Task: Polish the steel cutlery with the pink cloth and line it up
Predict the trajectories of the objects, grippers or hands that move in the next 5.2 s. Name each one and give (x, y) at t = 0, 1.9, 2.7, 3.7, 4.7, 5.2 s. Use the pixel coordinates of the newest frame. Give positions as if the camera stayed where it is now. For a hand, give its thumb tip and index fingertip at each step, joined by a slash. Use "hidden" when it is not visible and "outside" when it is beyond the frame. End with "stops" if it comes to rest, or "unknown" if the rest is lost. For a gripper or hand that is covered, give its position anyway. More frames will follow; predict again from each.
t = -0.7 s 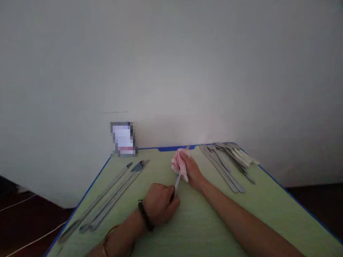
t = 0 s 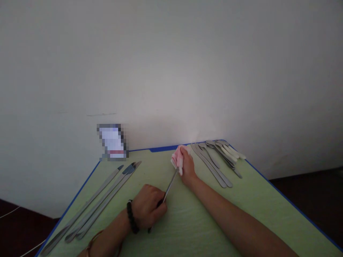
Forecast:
steel table knife: (168, 189) (171, 182) (170, 182) (171, 190) stops
pink cloth: (178, 158) hidden (171, 162) hidden (178, 157) (176, 157)
left hand: (167, 201)/(159, 211) (170, 195)/(164, 202) (170, 193)/(164, 203) (169, 208)/(162, 213) (168, 201)/(163, 211) (169, 202)/(164, 213)

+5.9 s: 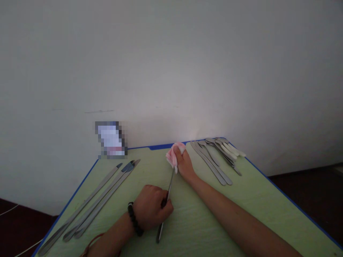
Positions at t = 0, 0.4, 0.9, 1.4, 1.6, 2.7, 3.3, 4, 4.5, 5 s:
steel table knife: (169, 191) (170, 190) (169, 187) (170, 183) (166, 183) (167, 184) (169, 181) (169, 166) (172, 167) (174, 161)
pink cloth: (174, 155) (178, 155) (173, 154) (180, 151) (166, 161) (168, 165) (171, 161) (171, 154) (172, 155) hidden
left hand: (169, 199)/(163, 209) (168, 198)/(163, 209) (170, 195)/(165, 205) (170, 193)/(165, 204) (168, 188)/(166, 199) (168, 187)/(164, 198) (172, 188)/(166, 198) (167, 184)/(167, 167) (172, 191)/(175, 182) (168, 182)/(169, 171)
right hand: (175, 144)/(172, 154) (182, 142)/(179, 154) (174, 145)/(172, 156) (188, 141)/(175, 151) (173, 148)/(171, 164) (168, 157)/(164, 164) (168, 151)/(167, 157) (176, 148)/(171, 146) (174, 149)/(172, 150) unknown

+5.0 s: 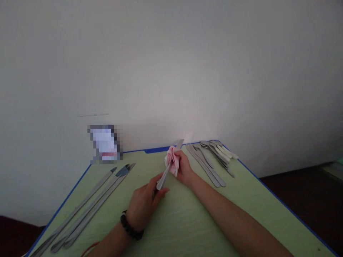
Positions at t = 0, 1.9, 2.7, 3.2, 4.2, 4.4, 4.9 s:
steel table knife: (169, 165) (168, 158) (167, 159) (166, 158) (169, 156) (168, 158) (168, 159)
left hand: (163, 186)/(164, 175) (163, 181)/(160, 193) (162, 179)/(162, 192) (163, 180)/(161, 193) (164, 181)/(162, 193) (164, 182)/(161, 194) (165, 183)/(161, 197)

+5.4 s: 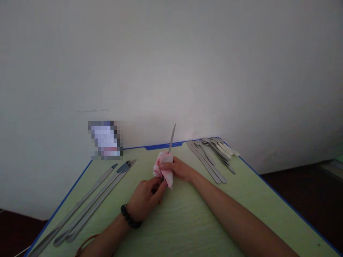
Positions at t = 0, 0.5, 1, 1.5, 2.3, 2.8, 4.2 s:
steel table knife: (168, 157) (168, 158) (167, 158) (167, 159) (167, 161) (166, 162) (166, 166)
left hand: (168, 181)/(163, 193) (168, 181)/(163, 194) (167, 180)/(164, 194) (168, 182)/(163, 196) (169, 185)/(161, 199) (170, 184)/(162, 197) (167, 189)/(163, 196)

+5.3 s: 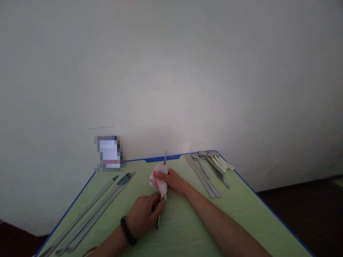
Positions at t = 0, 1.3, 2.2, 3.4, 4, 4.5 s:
steel table knife: (162, 186) (162, 187) (162, 189) (164, 192) stops
pink cloth: (159, 179) (160, 179) (162, 180) (168, 170) (164, 172) (164, 171)
right hand: (156, 173)/(157, 179) (156, 171)/(158, 179) (160, 168)/(161, 179) (171, 156)/(167, 163) (163, 161)/(161, 168) unknown

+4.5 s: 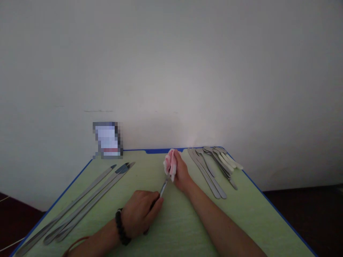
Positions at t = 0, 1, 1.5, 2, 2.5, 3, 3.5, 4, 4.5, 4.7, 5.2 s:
pink cloth: (166, 165) (168, 164) (163, 167) (168, 164) (164, 167) (162, 168) stops
left hand: (163, 196)/(155, 211) (163, 199)/(153, 212) (161, 193)/(160, 205) (161, 193)/(166, 193) (160, 190)/(166, 194) (163, 196)/(157, 207) (163, 207)/(154, 211) (161, 199)/(159, 211) (159, 199)/(160, 208) (158, 199)/(162, 202) (156, 202)/(159, 199)

